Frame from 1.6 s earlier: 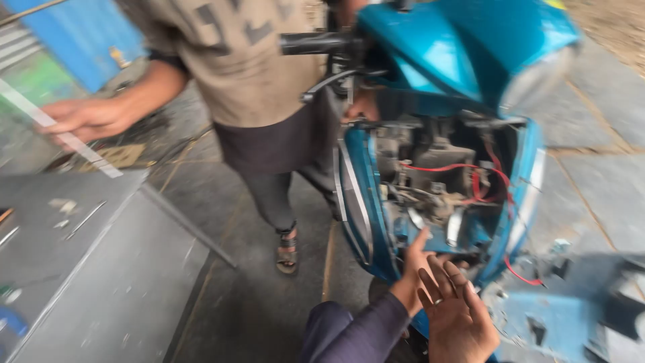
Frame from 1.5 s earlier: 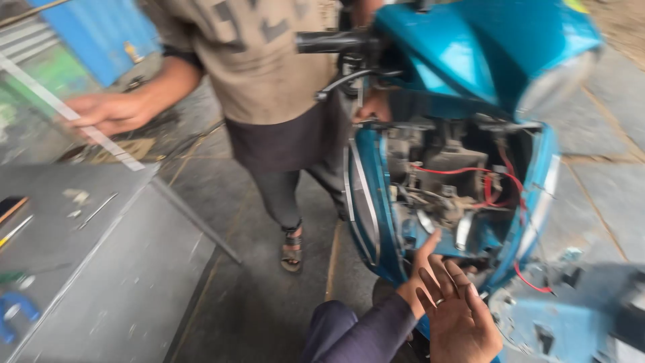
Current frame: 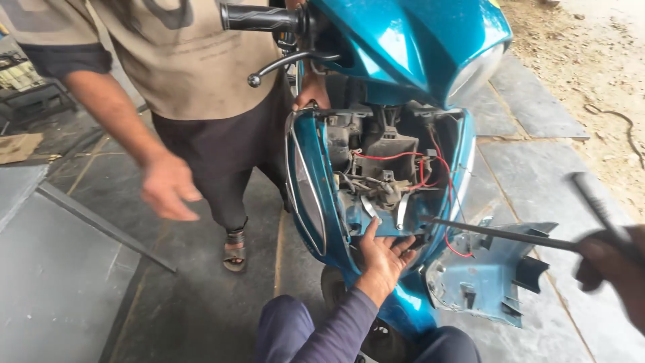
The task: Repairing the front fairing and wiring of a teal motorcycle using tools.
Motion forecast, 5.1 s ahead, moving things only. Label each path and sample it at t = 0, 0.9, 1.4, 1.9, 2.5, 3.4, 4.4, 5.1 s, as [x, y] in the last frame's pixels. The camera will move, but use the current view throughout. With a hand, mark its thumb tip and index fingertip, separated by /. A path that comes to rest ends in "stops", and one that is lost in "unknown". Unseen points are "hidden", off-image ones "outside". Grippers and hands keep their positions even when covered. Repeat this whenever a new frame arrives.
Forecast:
metal T-handle socket wrench: [549, 243] [460, 214] [471, 209] [474, 193] [443, 178] stops
left hand: [374, 219]/[400, 221] [371, 218]/[394, 228] [368, 218]/[385, 227] [367, 220]/[378, 226] [366, 222]/[392, 230] [368, 221]/[397, 227] [369, 220]/[386, 228] [369, 220]/[386, 226]
right hand: [582, 244]/[575, 252] [479, 234]/[476, 214] [521, 225]/[484, 210] [470, 169]/[465, 185] [446, 157]/[454, 148] [476, 163]/[447, 171] [459, 171]/[447, 178] [488, 173]/[443, 171]

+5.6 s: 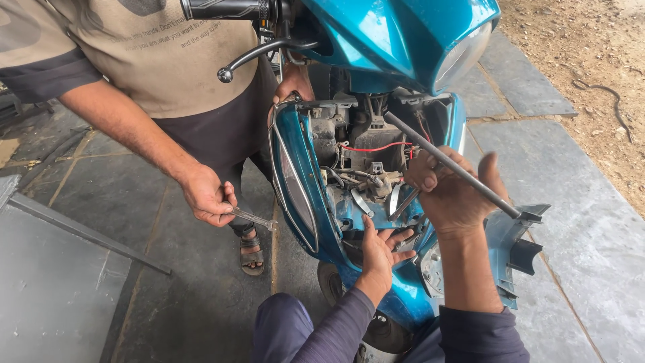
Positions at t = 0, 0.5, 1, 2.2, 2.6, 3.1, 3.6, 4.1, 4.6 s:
metal T-handle socket wrench: [435, 177] [438, 177] [447, 179] [451, 201] [451, 193] [451, 192] [461, 193] [452, 198] [462, 190]
left hand: [363, 217]/[376, 225] [364, 216]/[382, 218] [363, 215]/[383, 216] [368, 214]/[381, 220] [369, 215]/[389, 218] [377, 216]/[391, 216] [396, 240]/[400, 214] [402, 243]/[397, 215] [403, 242]/[398, 213]
right hand: [461, 168]/[444, 166] [463, 158]/[452, 163] [441, 153]/[459, 167] [463, 176]/[500, 182] [435, 181]/[426, 206] [483, 171]/[484, 165] [478, 179]/[475, 190] [465, 162]/[482, 174] [519, 135]/[496, 154]

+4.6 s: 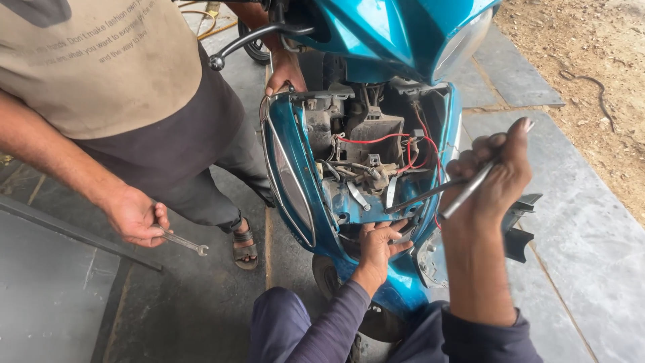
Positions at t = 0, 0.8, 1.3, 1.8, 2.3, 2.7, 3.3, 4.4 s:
metal T-handle socket wrench: [456, 183] [446, 169] [455, 182] [467, 188] [478, 186] [474, 181] [471, 185] [468, 203]
small silver spanner: [182, 242] [182, 242] [258, 232] [399, 240] [405, 245] [401, 251] [403, 248] [404, 255]
left hand: [396, 236]/[390, 207] [329, 256]/[331, 243] [235, 229]/[236, 225] [365, 245]/[365, 237] [372, 253]/[374, 241] [386, 252]/[382, 235] [390, 249]/[390, 225] [396, 246]/[396, 219]
right hand: [512, 126]/[489, 146] [484, 152]/[473, 155] [491, 165]/[466, 167] [502, 175]/[475, 171] [524, 170]/[494, 171] [522, 164]/[489, 164] [515, 169]/[483, 171] [476, 181]/[476, 177]

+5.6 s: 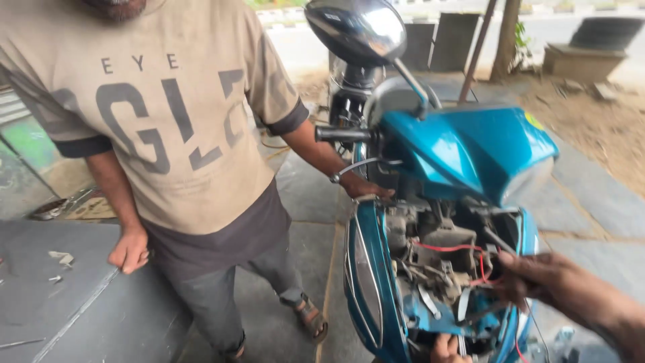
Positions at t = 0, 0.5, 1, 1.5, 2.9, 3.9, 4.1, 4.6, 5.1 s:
metal T-handle socket wrench: [509, 294] [514, 273] [520, 288] [529, 300] [500, 274] [523, 298] [507, 274] [489, 270] [486, 268]
small silver spanner: [462, 347] [458, 337] [455, 327] [452, 318] stops
right hand: [506, 252]/[506, 284] [548, 235]/[543, 227] [580, 264]/[566, 270] [540, 316]/[558, 302] [510, 284]/[522, 280] [563, 308]/[551, 296] [528, 278]/[528, 274] [488, 268]/[502, 270] [490, 253]/[508, 264]

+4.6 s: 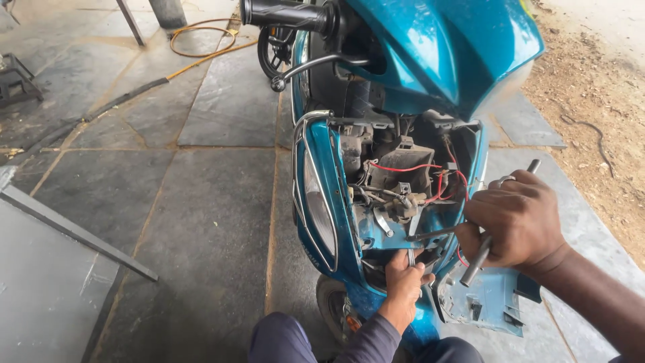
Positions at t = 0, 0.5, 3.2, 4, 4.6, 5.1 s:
metal T-handle socket wrench: [469, 228] [465, 225] [460, 276] [455, 277] [448, 276] [451, 283]
small silver spanner: [413, 267] [412, 266] [448, 272] [450, 268] [445, 261] [444, 260]
left hand: [420, 266]/[420, 242] [419, 263]/[420, 242] [471, 277]/[471, 290] [475, 270]/[475, 287] [459, 263]/[459, 263] [458, 262]/[458, 263]
right hand: [467, 226]/[485, 228] [469, 208]/[490, 221] unknown

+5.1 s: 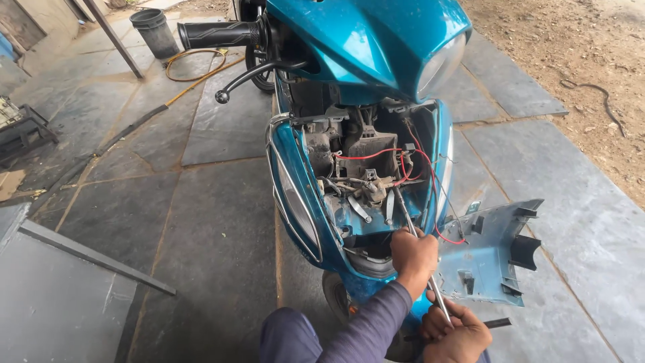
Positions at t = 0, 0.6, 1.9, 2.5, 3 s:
metal T-handle socket wrench: [425, 264] [408, 283] [388, 279] [386, 274] [397, 269]
small silver spanner: [411, 242] [375, 245] [369, 251] [370, 248] [387, 277]
left hand: [424, 242]/[424, 244] [384, 238]/[397, 247] [391, 250]/[388, 256] [389, 250]/[388, 252] [388, 240]/[386, 253]
right hand: [453, 303]/[430, 296] [422, 312]/[431, 297] [395, 307]/[395, 303] [394, 305]/[389, 304] [418, 310]/[412, 310]

